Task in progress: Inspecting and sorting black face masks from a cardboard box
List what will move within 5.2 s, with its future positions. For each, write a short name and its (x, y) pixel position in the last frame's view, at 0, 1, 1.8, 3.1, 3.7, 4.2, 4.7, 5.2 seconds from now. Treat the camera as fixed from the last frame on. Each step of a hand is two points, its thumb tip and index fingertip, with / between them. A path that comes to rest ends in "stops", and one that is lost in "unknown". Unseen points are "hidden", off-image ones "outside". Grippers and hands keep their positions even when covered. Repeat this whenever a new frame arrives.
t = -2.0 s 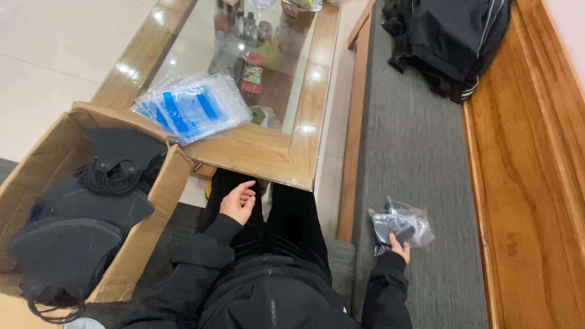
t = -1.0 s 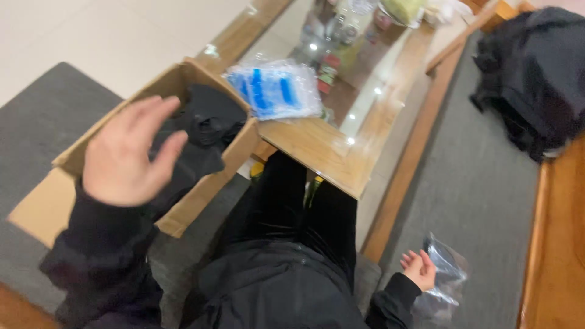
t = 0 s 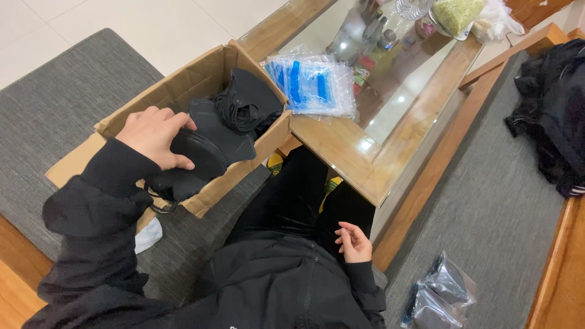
stack of black face masks: (190, 163) (336, 179) (364, 158) (323, 164) (321, 163) (320, 162) stops
black face mask: hidden hidden hidden hidden hidden hidden (338, 159) (370, 161)
left hand: (192, 169)/(189, 131) (345, 185)/(361, 174) (361, 168)/(379, 147) (331, 175)/(323, 169) (328, 177)/(318, 168) (329, 174)/(319, 169) (330, 180)/(322, 168) (324, 171)/(325, 165)
right hand: (343, 230)/(340, 224) (345, 199)/(361, 173) (360, 171)/(371, 164) (336, 182)/(356, 170) (337, 182)/(348, 167) (338, 180)/(345, 166) (339, 178)/(342, 175) (373, 176)/(375, 177)

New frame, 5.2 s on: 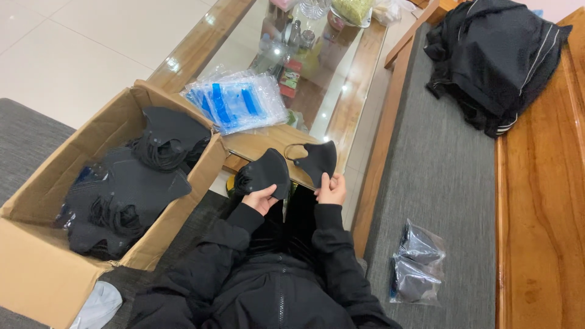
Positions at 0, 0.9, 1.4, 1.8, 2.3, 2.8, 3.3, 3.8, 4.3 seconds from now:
black face mask: hidden hidden hidden hidden (279, 167) (316, 164) stops
right hand: (325, 174)/(327, 174) (317, 178)/(324, 168) (282, 190)/(293, 169) (282, 192)/(290, 171) (286, 188)/(288, 185) (323, 178)/(326, 180) (322, 180)/(329, 173) (309, 183)/(311, 174) (286, 192)/(295, 173)

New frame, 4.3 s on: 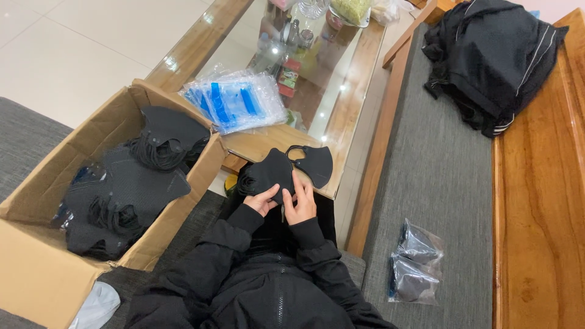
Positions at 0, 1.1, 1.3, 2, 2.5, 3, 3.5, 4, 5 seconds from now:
black face mask: hidden hidden hidden (282, 171) (311, 159) (315, 162) stops
right hand: (285, 190)/(294, 171) (288, 190)/(291, 174) (289, 189)/(293, 172) (280, 192)/(283, 188) (316, 176)/(319, 176) (324, 176)/(330, 174) (319, 177)/(324, 170) (305, 179)/(312, 170) (284, 190)/(294, 170)

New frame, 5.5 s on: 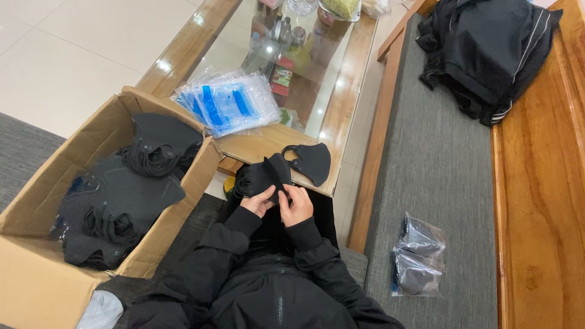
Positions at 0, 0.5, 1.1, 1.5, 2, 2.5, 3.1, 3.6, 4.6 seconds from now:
black face mask: (279, 170) (276, 172) (311, 159) stops
right hand: (280, 191)/(282, 187) (288, 185)/(291, 181) (321, 169)/(326, 171) (320, 174)/(330, 168) (318, 178)/(326, 168) (281, 191)/(294, 171) (284, 190)/(292, 170) (286, 190)/(292, 173) (287, 189)/(294, 175)

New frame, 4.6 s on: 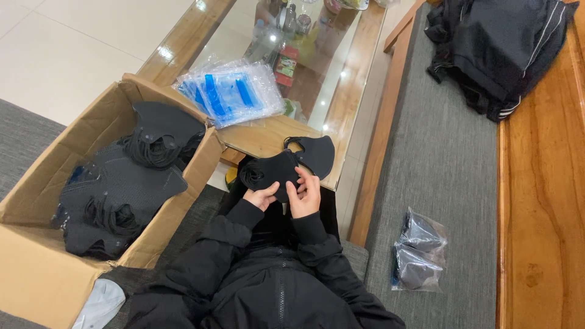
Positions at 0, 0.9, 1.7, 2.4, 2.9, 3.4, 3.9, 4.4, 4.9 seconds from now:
stack of black face masks: (269, 173) (263, 172) (265, 170) (268, 172) (274, 173) (299, 161) (275, 173) (271, 173) (264, 174)
black face mask: hidden (282, 166) (318, 152) (319, 153) (343, 158) stops
left hand: (279, 180)/(268, 170) (280, 183)/(269, 167) (273, 180)/(268, 168) (277, 184)/(270, 168) (283, 190)/(275, 173) (282, 188)/(275, 178) (287, 193)/(285, 181) (284, 187)/(279, 175) (283, 187)/(277, 174)
right hand: (289, 182)/(297, 168) (291, 180)/(293, 176) (328, 164)/(331, 163) (323, 166)/(332, 160) (286, 184)/(299, 172) (304, 174)/(320, 162) (287, 181)/(299, 167) (287, 186)/(301, 165) (287, 187)/(291, 182)

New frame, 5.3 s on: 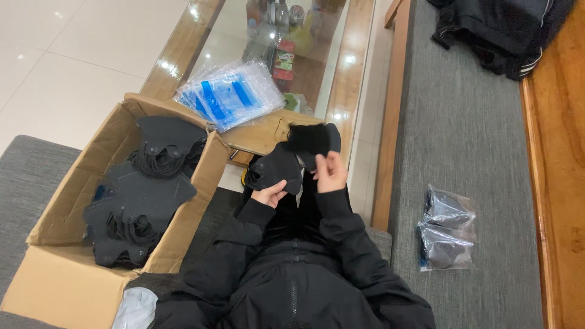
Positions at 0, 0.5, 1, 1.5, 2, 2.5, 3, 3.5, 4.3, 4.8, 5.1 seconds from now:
black face mask: hidden hidden hidden hidden hidden hidden hidden (285, 163) (320, 146) stops
right hand: (319, 156)/(322, 154) (329, 152)/(336, 148) (328, 152)/(340, 139) (312, 156)/(316, 140) (312, 155)/(317, 138) (296, 163)/(295, 151) (297, 167)/(297, 165) (287, 181)/(290, 178) (328, 160)/(330, 159) (329, 161)/(339, 152) (329, 162)/(335, 154)

